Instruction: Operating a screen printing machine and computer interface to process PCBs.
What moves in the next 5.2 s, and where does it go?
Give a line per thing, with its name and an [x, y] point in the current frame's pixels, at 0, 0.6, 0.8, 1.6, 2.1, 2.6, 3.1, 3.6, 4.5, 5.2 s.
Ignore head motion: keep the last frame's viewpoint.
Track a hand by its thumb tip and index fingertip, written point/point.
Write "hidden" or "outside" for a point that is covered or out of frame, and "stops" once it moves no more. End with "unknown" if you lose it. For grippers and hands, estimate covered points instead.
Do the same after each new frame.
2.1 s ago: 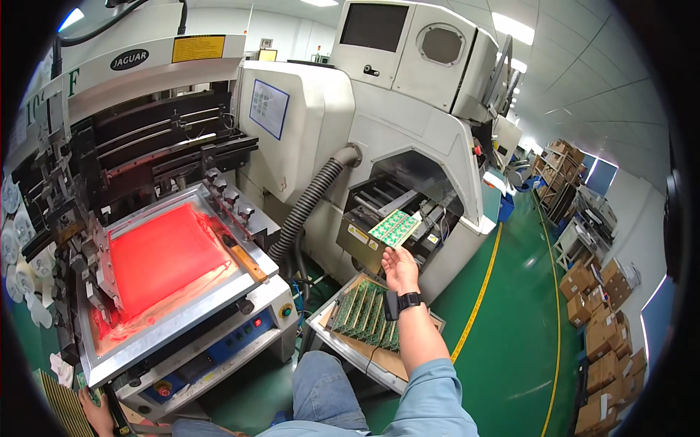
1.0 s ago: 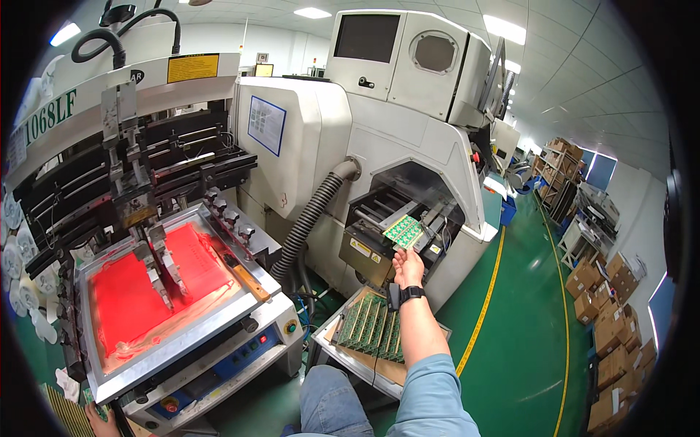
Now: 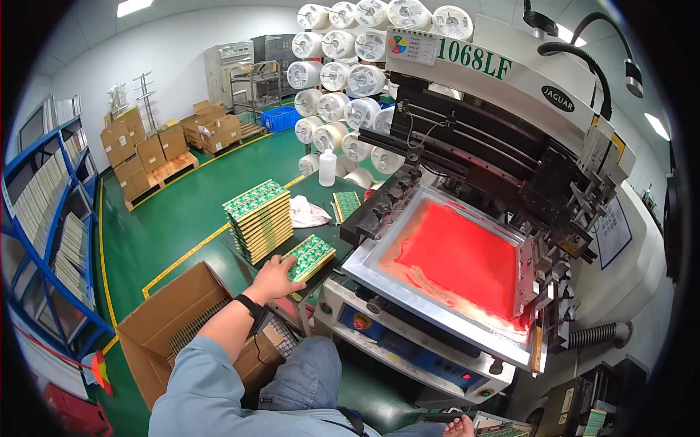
green circuit board panel: [307, 257] [329, 224] [322, 226] [328, 237] [330, 239] [328, 244] [328, 250] [329, 251] [330, 254] [325, 257]
left hand: [302, 286]/[292, 260] [328, 246]/[322, 230] [314, 252]/[309, 236] [322, 259]/[316, 244] [322, 263]/[316, 247] [321, 265]/[315, 251] [322, 270]/[315, 256] unknown
right hand: [468, 418]/[464, 416] [467, 423]/[462, 420] [459, 426]/[456, 420] [458, 422]/[453, 416] [454, 401]/[454, 388] [466, 352]/[474, 344] [485, 315]/[492, 304] [484, 307]/[492, 297] [552, 347]/[552, 339] [504, 382]/[501, 383]

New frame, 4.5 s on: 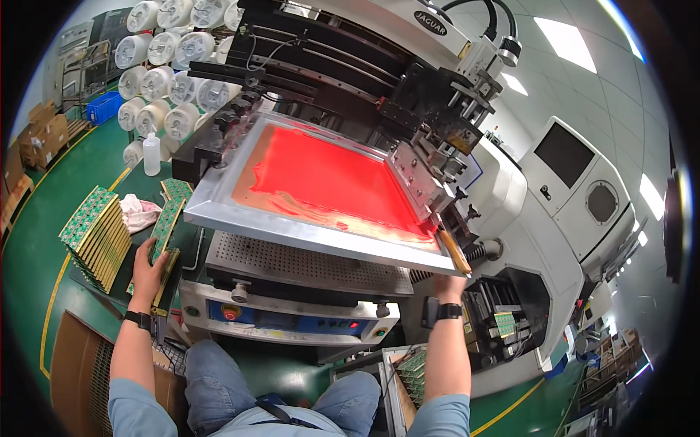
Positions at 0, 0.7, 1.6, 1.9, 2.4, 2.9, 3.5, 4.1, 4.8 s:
green circuit board panel: hidden [395, 308] [423, 306] [423, 306] [423, 306] [423, 306] [423, 306] [423, 306] [396, 310]
left hand: [163, 255]/[152, 240] [162, 249]/[157, 238] [282, 237]/[288, 217] [279, 219]/[285, 200] [271, 204]/[276, 189] [255, 212]/[258, 198] [258, 212]/[260, 201] [166, 270]/[156, 251] [164, 279]/[153, 259]
right hand: [453, 255]/[449, 249] [412, 307]/[410, 309] [369, 253]/[373, 242] [360, 254]/[367, 242] [359, 257]/[366, 244] [358, 260]/[364, 248] [357, 259]/[367, 244] [395, 327]/[398, 320] [376, 335]/[378, 329]

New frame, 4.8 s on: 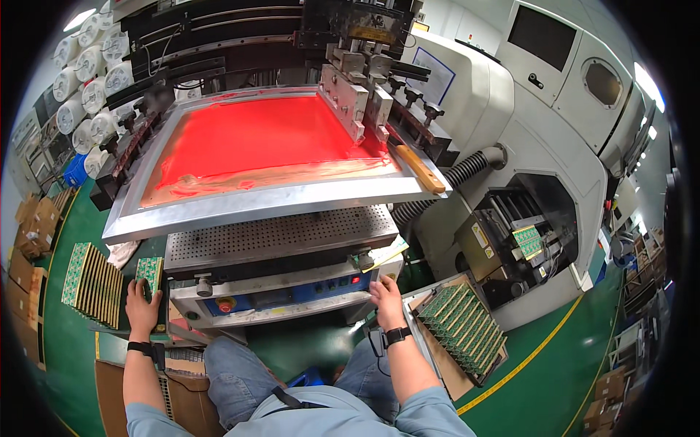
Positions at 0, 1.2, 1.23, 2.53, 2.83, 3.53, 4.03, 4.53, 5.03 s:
green circuit board panel: [381, 256] [384, 254] [386, 252] [569, 328] [545, 366] [529, 363] [529, 361] [528, 346] hidden
left hand: [156, 295]/[141, 280] [151, 292]/[136, 277] [149, 291]/[133, 276] [124, 266]/[115, 253] unknown
right hand: [379, 284]/[382, 276] [377, 281]/[379, 275] [376, 279]/[377, 273] [555, 360]/[551, 363] [540, 389]/[538, 391] [520, 380]/[517, 383] [521, 377]/[517, 382] [534, 353]/[532, 358] [398, 304]/[394, 307]

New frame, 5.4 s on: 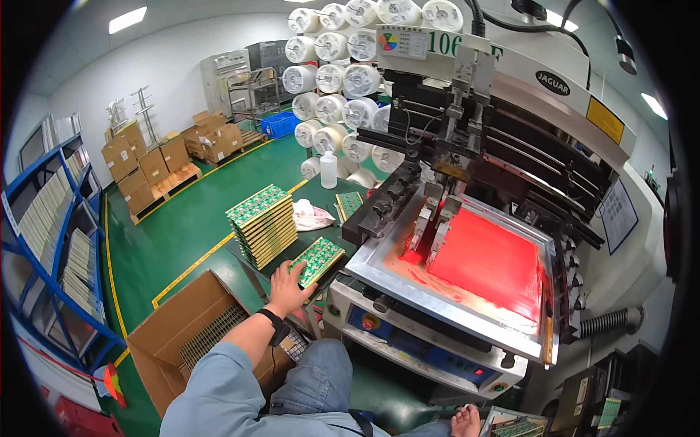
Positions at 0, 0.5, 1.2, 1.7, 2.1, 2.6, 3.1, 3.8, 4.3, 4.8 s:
right hand: [475, 409]/[470, 405] [477, 408]/[473, 403] [476, 409]/[472, 404] [471, 407]/[468, 403] [467, 403]/[463, 400] [461, 384]/[463, 377] [492, 331]/[499, 321] [493, 295]/[500, 287] [490, 299]/[496, 289] [554, 333]/[553, 326]

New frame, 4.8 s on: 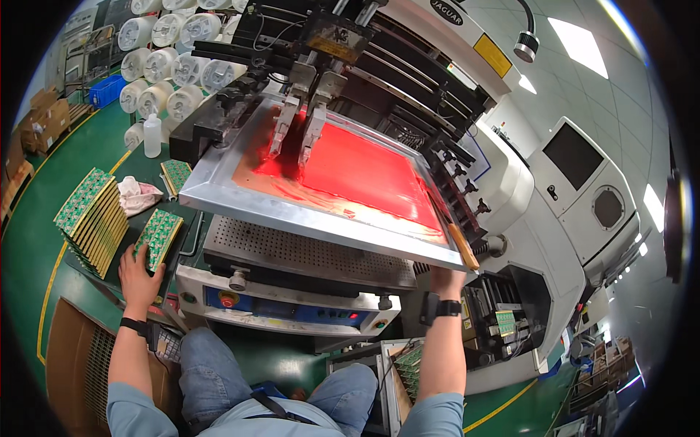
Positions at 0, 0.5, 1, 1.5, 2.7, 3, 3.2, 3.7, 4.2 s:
green circuit board panel: [156, 237] [156, 237] [149, 224] hidden hidden hidden hidden hidden hidden
left hand: [157, 268]/[144, 244] [155, 264]/[142, 246] [142, 255]/[132, 236] [264, 221]/[274, 197] [262, 206]/[269, 191] [254, 206]/[260, 192] [245, 210]/[250, 197] [224, 208]/[229, 195] [158, 268]/[149, 249]
right hand: [456, 248]/[451, 242] [427, 297]/[424, 298] [419, 289]/[416, 288] [360, 242]/[373, 230] [355, 249]/[365, 237] [355, 250]/[365, 238] [356, 249]/[366, 237] [359, 247]/[372, 234] [327, 350]/[326, 338]

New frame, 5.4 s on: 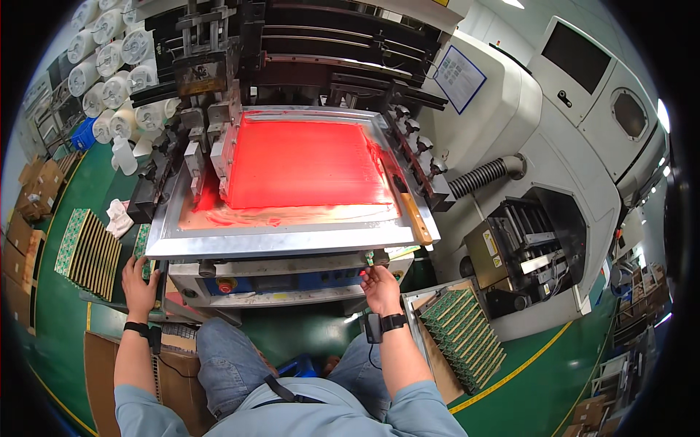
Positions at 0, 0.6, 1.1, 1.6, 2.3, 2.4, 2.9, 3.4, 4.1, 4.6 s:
green circuit board panel: [388, 256] [461, 245] [538, 261] [540, 259] [546, 263] stops
right hand: [378, 265]/[373, 266] [452, 273]/[448, 275] [529, 281]/[526, 282] [533, 277]/[528, 278] [458, 299]/[453, 295] [418, 314]/[411, 311] [396, 320]/[387, 314] stops

